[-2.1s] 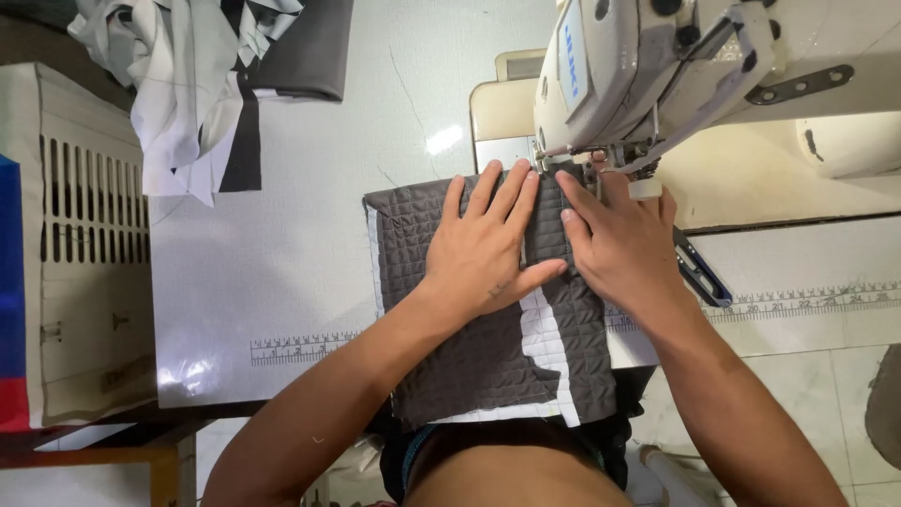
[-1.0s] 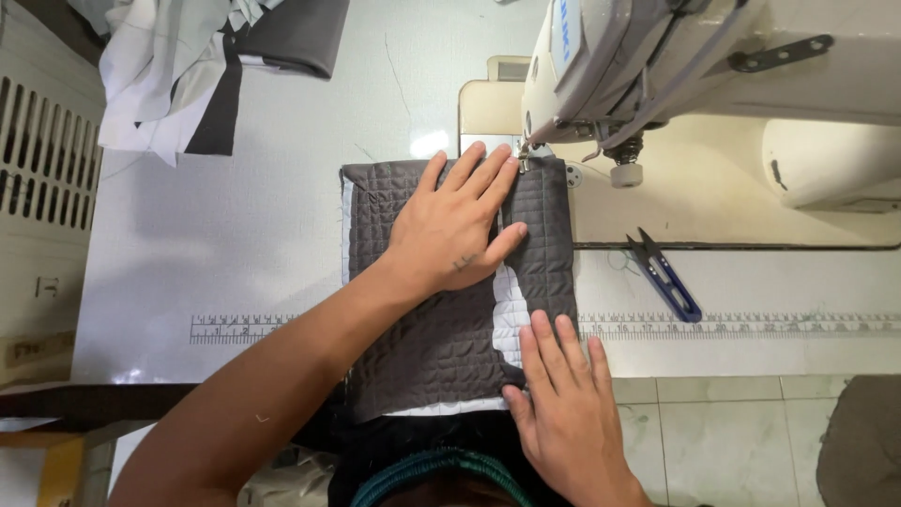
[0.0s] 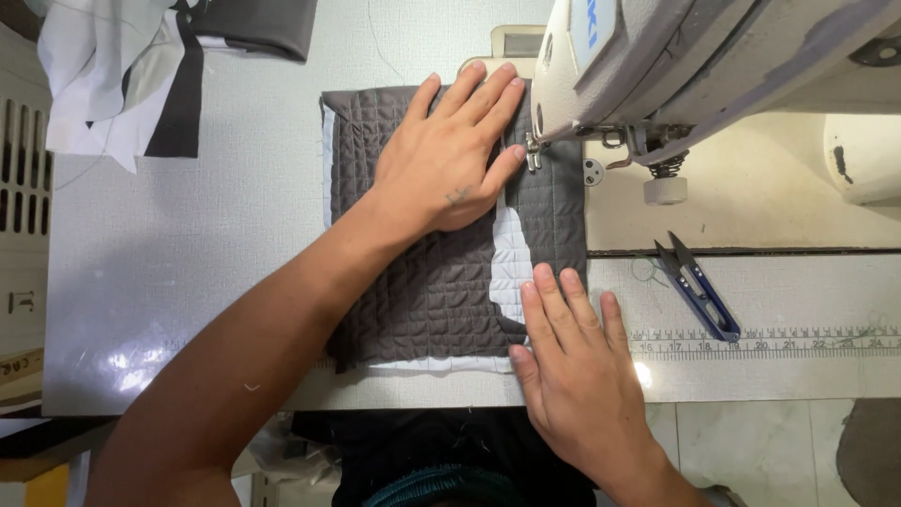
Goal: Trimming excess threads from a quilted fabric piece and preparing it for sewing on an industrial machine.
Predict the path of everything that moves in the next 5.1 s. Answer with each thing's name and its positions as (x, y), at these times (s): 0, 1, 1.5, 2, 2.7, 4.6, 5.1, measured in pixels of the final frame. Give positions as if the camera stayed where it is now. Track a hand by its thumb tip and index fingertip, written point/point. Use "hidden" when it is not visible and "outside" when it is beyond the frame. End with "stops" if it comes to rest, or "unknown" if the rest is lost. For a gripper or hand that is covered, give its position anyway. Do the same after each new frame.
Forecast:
dark gray quilted fabric piece: (456, 228) (454, 116) (452, 64) (394, 145) (334, 231) (310, 244) (287, 234)
blue thread snips: (700, 289) (700, 289) (700, 289) (700, 289) (685, 282) (602, 284) (602, 284)
left hand: (522, 150)/(520, 79) (514, 26)/(501, 6) unknown
right hand: (514, 347)/(524, 285) (519, 260)/(533, 198) (518, 259)/(536, 197) (522, 259)/(541, 208) (676, 287)/(681, 264) unknown

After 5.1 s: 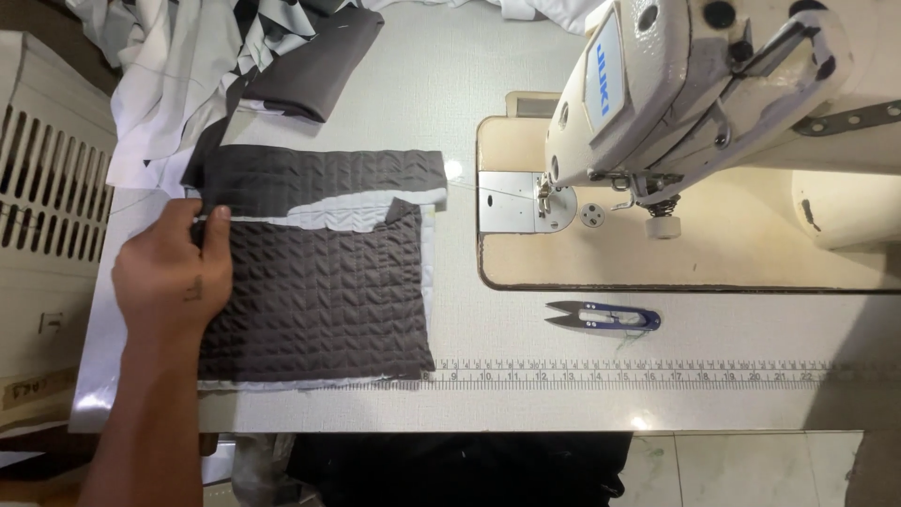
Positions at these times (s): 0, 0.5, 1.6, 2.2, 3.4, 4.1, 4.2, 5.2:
dark gray quilted fabric piece: (313, 265) (268, 270) (280, 264) (285, 262) (349, 350) (324, 330) stops
blue thread snips: (605, 317) (605, 317) (446, 216) (444, 221) (718, 348) (612, 364) (613, 369) (543, 360)
left hand: (218, 215)/(200, 214) (157, 219)/(143, 218) (169, 222)/(153, 207) (169, 219)/(153, 206) (269, 282)/(261, 236) (492, 321)/(487, 318) (493, 333)/(493, 321) (473, 289)/(470, 302)

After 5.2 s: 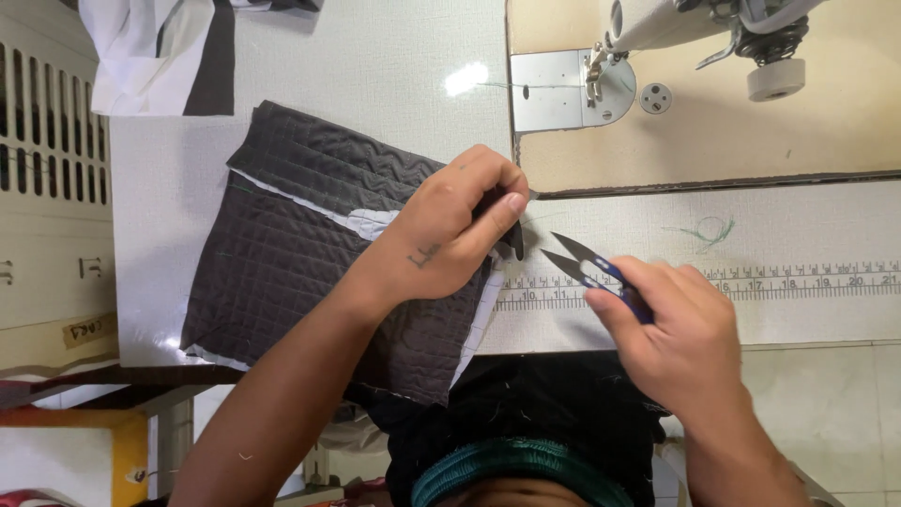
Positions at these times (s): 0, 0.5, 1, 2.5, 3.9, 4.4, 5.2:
blue thread snips: (601, 276) (559, 246) (563, 250) (573, 254) (597, 242) (598, 238) (570, 237)
left hand: (519, 195)/(516, 212) (515, 190)/(514, 204) (527, 211)/(533, 202) (516, 194)/(515, 204) (512, 196)/(516, 201) (544, 233)/(543, 199) (514, 190)/(519, 200)
right hand: (595, 291)/(609, 267) (559, 261)/(572, 241) (560, 265)/(572, 248) (570, 265)/(581, 252) (601, 266)/(615, 244) (598, 263)/(615, 241) (570, 259)/(584, 241)

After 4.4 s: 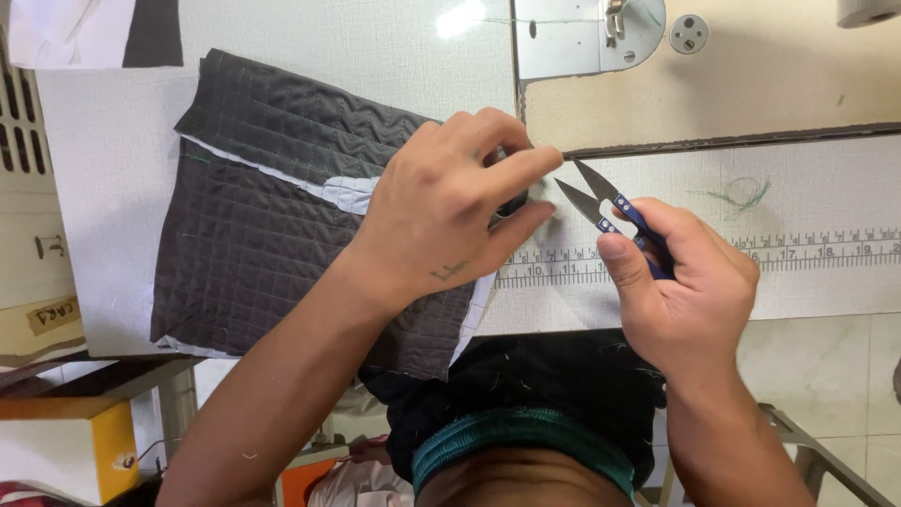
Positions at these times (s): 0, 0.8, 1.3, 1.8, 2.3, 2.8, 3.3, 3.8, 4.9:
dark gray quilted fabric piece: (335, 217) (334, 214) (338, 212) (341, 222) (346, 251) (424, 233) (432, 235) (439, 293) (576, 307)
blue thread snips: (619, 215) (586, 216) (582, 220) (615, 224) (658, 226) (807, 167) (854, 189) stops
left hand: (548, 203)/(548, 163) (514, 154)/(520, 165) (525, 167)/(531, 181) (512, 142)/(511, 160) (552, 330)/(548, 250) (572, 373)/(592, 272) (454, 375)/(485, 328) (350, 368)/(345, 325) (401, 193)/(376, 138)
right hand: (609, 236)/(627, 210) (578, 232)/(593, 210) (574, 234)/(585, 214) (612, 232)/(614, 218) (677, 246)/(651, 215) (844, 167)/(838, 140) (623, 324)/(590, 294) (685, 289)/(676, 254) (772, 180)/(800, 124)

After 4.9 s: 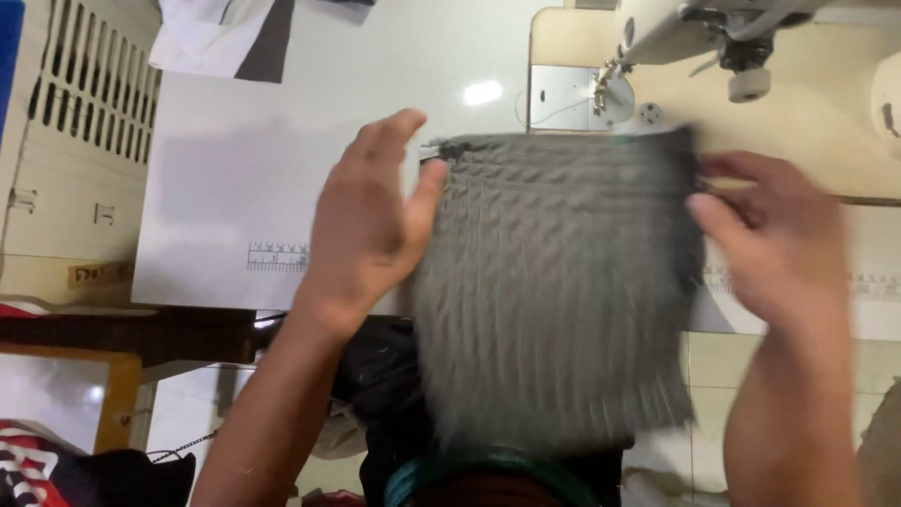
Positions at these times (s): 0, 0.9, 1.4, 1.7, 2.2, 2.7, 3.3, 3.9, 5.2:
dark gray quilted fabric piece: (560, 289) (580, 238) (592, 233) (590, 230) (588, 235) (592, 231) (577, 239) (572, 236) (580, 237)
left hand: (441, 178)/(429, 138) (594, 224)/(588, 130) (598, 274)/(595, 185) (597, 286)/(595, 196) (591, 278)/(596, 185) (596, 276)/(598, 183) (596, 287)/(597, 195) (588, 304)/(582, 215) (587, 302)/(583, 212)
right hand: (704, 209)/(720, 172) (604, 217)/(621, 147) (607, 216)/(615, 151) (600, 223)/(613, 160) (601, 211)/(620, 154) (604, 206)/(617, 151) (607, 149)/(604, 112) (609, 143)/(615, 94) (614, 118)/(615, 128)

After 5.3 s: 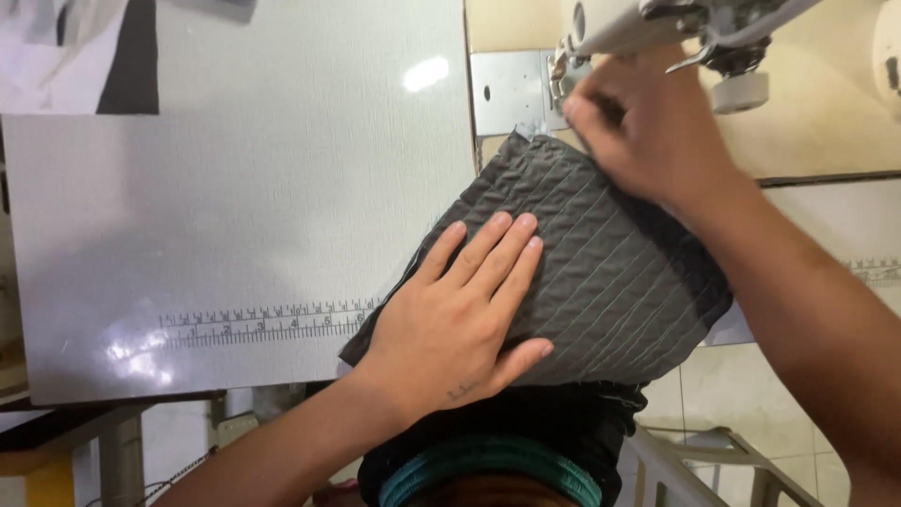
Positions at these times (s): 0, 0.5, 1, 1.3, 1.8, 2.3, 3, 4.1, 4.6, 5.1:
dark gray quilted fabric piece: (542, 268) (545, 265) (549, 264) (552, 263) (546, 259) (553, 260) (561, 288) (517, 218) (473, 155) (476, 104)
blue thread snips: (740, 236) (740, 236) (740, 236) (740, 236) (740, 236) (722, 201) (796, 114) stops
left hand: (553, 348)/(541, 242) (551, 343)/(538, 239) (562, 294)/(538, 179) (565, 279)/(543, 167) (584, 245)/(545, 128) (549, 345)/(525, 235) (527, 375)/(508, 275) (515, 318)/(499, 232) (420, 240)/(388, 148) (378, 158)/(356, 87)
right hand: (571, 104)/(577, 112) (612, 53)/(617, 60) (608, 92)/(605, 48) (573, 190)/(561, 133) (591, 175)/(567, 114) (724, 200)/(713, 156) (638, 311)/(659, 250) (509, 348)/(525, 282) (430, 359)/(449, 281) (378, 340)/(405, 246)

